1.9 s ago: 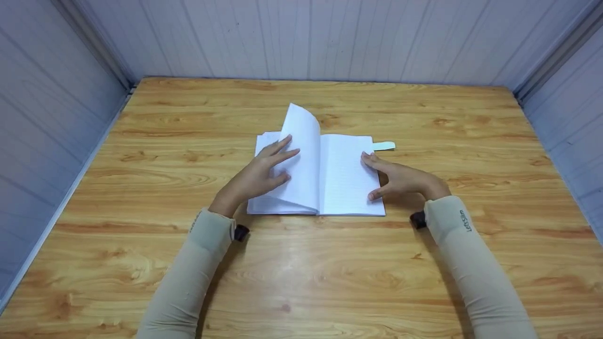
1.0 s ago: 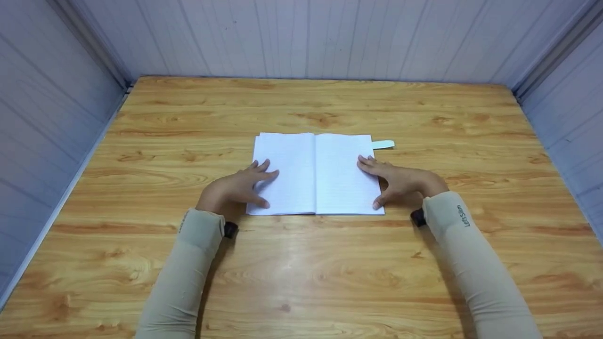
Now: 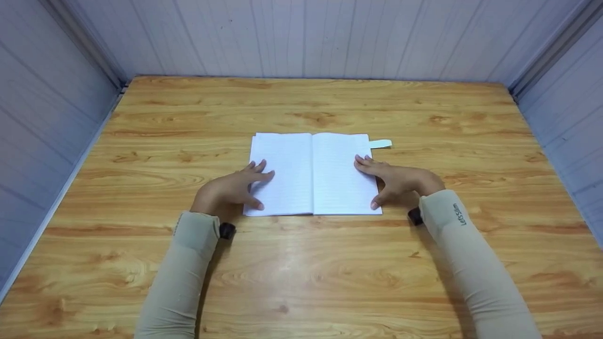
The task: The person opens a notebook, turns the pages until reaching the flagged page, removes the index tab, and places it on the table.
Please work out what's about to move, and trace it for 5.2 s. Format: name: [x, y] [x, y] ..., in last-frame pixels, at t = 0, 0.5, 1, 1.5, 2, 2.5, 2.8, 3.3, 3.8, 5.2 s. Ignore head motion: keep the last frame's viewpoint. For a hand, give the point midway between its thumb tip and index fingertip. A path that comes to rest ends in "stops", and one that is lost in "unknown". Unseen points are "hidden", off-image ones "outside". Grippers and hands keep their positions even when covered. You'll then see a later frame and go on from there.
white lined notebook page: [344, 173] [344, 173] [344, 172] [343, 172] [343, 172] [343, 172] [343, 172] [343, 171] [343, 171] [343, 161]

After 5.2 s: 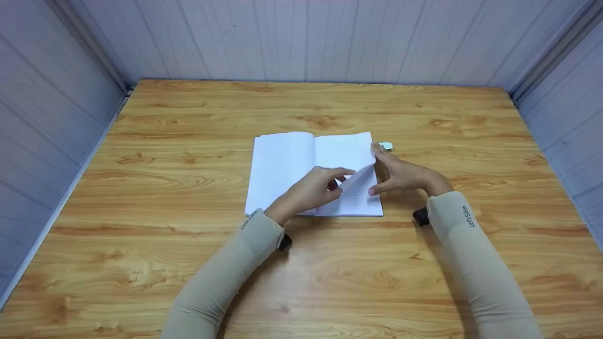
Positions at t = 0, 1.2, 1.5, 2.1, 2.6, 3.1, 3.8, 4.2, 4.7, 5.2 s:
white lined notebook page: [344, 163] [318, 160] [316, 161] [298, 161] [287, 171] [283, 174] stops
left hand: [345, 180] [306, 151] [301, 149] [291, 163] [284, 180] [275, 188] [274, 187] unknown

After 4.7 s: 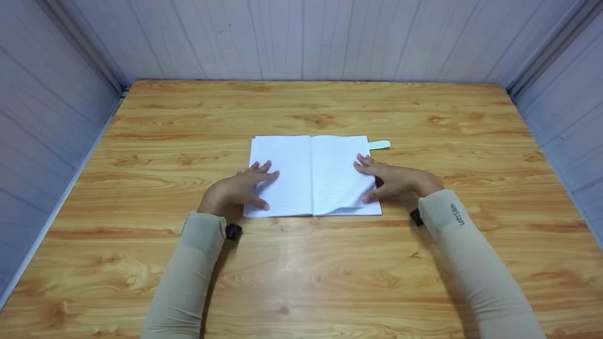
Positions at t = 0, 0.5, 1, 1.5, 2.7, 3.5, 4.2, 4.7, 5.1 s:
white lined notebook page: [343, 173] [343, 173] [342, 174] [343, 174] hidden [343, 172] [342, 166] [337, 155] [322, 158]
left hand: [271, 188] [271, 188] [274, 183] [291, 174] [343, 195] [346, 196] [342, 183] [331, 163] [315, 151]

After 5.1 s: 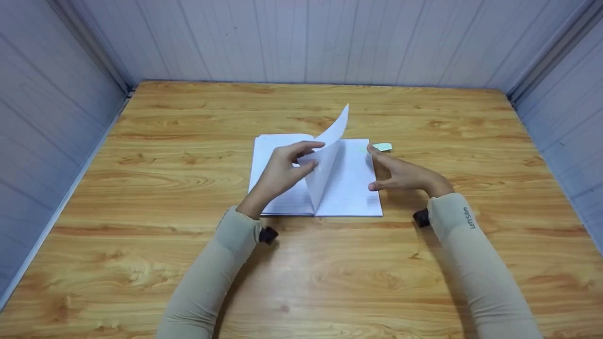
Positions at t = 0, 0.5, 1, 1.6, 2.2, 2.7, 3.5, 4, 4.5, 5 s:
white lined notebook page: [324, 158] [318, 160] [304, 160] [291, 167] [284, 175] stops
left hand: [318, 152] [304, 153] [292, 156] [283, 175] [277, 189] [271, 190] unknown
right hand: [365, 164] [363, 168] [360, 171] [357, 179] [356, 185] [356, 184] [356, 170] [365, 143] stops

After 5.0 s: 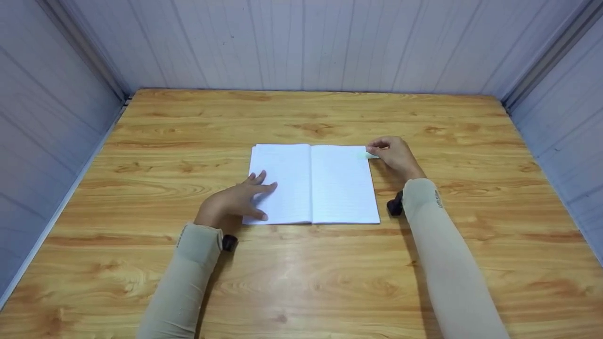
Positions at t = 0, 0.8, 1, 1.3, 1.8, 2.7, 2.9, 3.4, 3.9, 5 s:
right hand: [365, 147] [362, 153] [362, 154] [362, 154] [364, 151] [375, 151] [379, 152] stops

